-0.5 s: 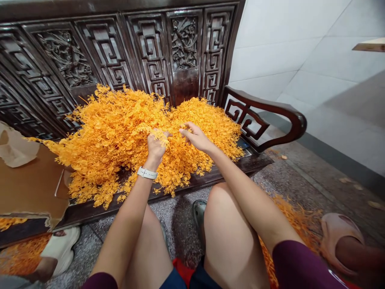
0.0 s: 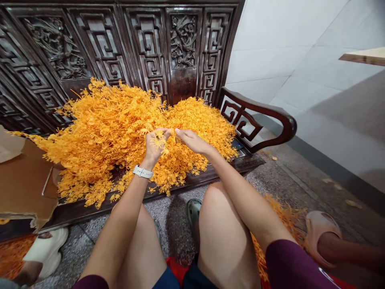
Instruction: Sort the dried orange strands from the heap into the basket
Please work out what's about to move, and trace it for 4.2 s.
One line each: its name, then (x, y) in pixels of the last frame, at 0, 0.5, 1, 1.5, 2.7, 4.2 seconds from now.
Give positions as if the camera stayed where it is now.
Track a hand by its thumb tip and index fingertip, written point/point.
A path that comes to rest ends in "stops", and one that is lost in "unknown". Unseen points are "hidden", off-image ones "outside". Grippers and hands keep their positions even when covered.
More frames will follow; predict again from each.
orange flower sprig: (161, 140) (163, 136) (173, 140) (163, 142) (171, 138) (170, 135)
left hand: (174, 131)/(169, 134) (170, 130)/(168, 127) (179, 133)/(174, 132) (174, 126)/(171, 131) (181, 130)/(174, 132) (184, 136)/(172, 132)
right hand: (174, 130)/(180, 141) (174, 128)/(180, 136) (175, 125)/(175, 142) (179, 119)/(181, 132) (174, 124)/(176, 131) (174, 127)/(180, 135)

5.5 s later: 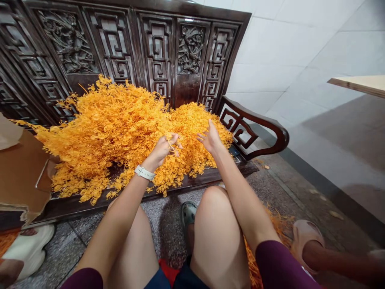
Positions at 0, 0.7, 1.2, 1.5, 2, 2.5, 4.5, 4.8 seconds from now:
orange flower sprig: (172, 143) (172, 139) (169, 139) (149, 138) (144, 135) (174, 145) (160, 148) (169, 145)
left hand: (181, 135)/(179, 139) (181, 142)/(180, 140) (169, 129)/(168, 134) (152, 125)/(149, 132) (139, 118)/(146, 119) (173, 132)/(176, 139) (160, 127)/(154, 143) (171, 131)/(167, 144)
right hand: (208, 117)/(200, 122) (174, 136)/(177, 141) (179, 132)/(181, 138) (167, 169)/(167, 174) (188, 121)/(188, 120) (187, 118)/(180, 126) (196, 123)/(187, 131) (189, 122)/(183, 128)

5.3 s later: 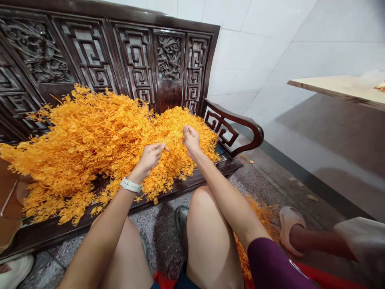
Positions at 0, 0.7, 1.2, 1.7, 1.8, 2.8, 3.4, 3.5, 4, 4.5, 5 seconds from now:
orange flower sprig: (164, 148) (154, 138) (172, 142) (174, 154) (171, 152) (161, 143) (163, 148) (163, 149) (164, 156) (145, 150) (145, 146)
left hand: (168, 144)/(168, 152) (155, 137)/(159, 138) (172, 149)/(174, 144) (176, 153)/(173, 164) (172, 147)/(172, 157) (166, 143)/(164, 140) (165, 147)/(161, 146) (164, 149)/(159, 147) (167, 164)/(165, 160) (150, 144)/(148, 150) (133, 134)/(145, 134)
right hand: (182, 123)/(182, 133) (181, 127)/(178, 129) (183, 120)/(174, 131) (174, 125)/(178, 138) (174, 125)/(178, 137) (162, 130)/(167, 142) (159, 131)/(164, 138) (158, 131)/(164, 138) (161, 134)/(165, 139) (172, 130)/(175, 139) (184, 127)/(183, 133)

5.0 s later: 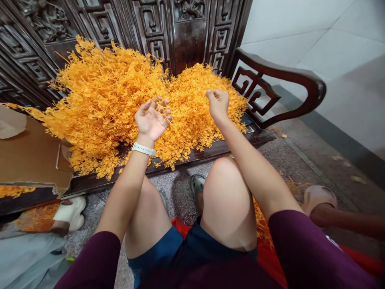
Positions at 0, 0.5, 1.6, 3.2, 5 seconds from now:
branched orange flower sprig: hidden hidden hidden outside (168, 115)
left hand: (149, 98)/(161, 97) (159, 96)/(172, 98) (168, 117)/(166, 100) (162, 116)/(151, 101) (154, 92)/(158, 98)
right hand: (208, 88)/(206, 97) (205, 91)/(205, 99) (182, 120)/(183, 113) outside (183, 90)/(178, 104)

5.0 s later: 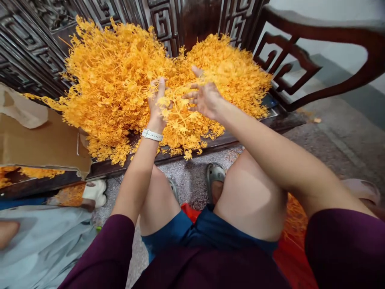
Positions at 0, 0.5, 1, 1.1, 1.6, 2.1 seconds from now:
branched orange flower sprig: (176, 100) (188, 93) (211, 39) (196, 42) (185, 70) (176, 82)
left hand: (159, 74)/(165, 82) (150, 71)/(153, 72) (170, 80)/(174, 87) (172, 82)/(172, 86) (174, 75)/(176, 80) (175, 76)/(174, 82)
right hand: (191, 67)/(187, 86) (205, 50)/(196, 84) unknown

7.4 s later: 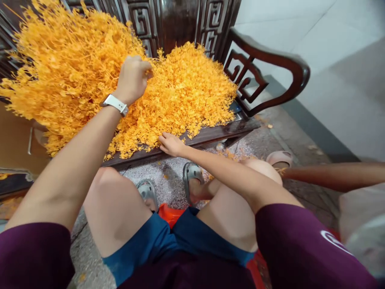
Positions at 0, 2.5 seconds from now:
right hand: (161, 144)/(161, 142) (162, 183)/(160, 177)

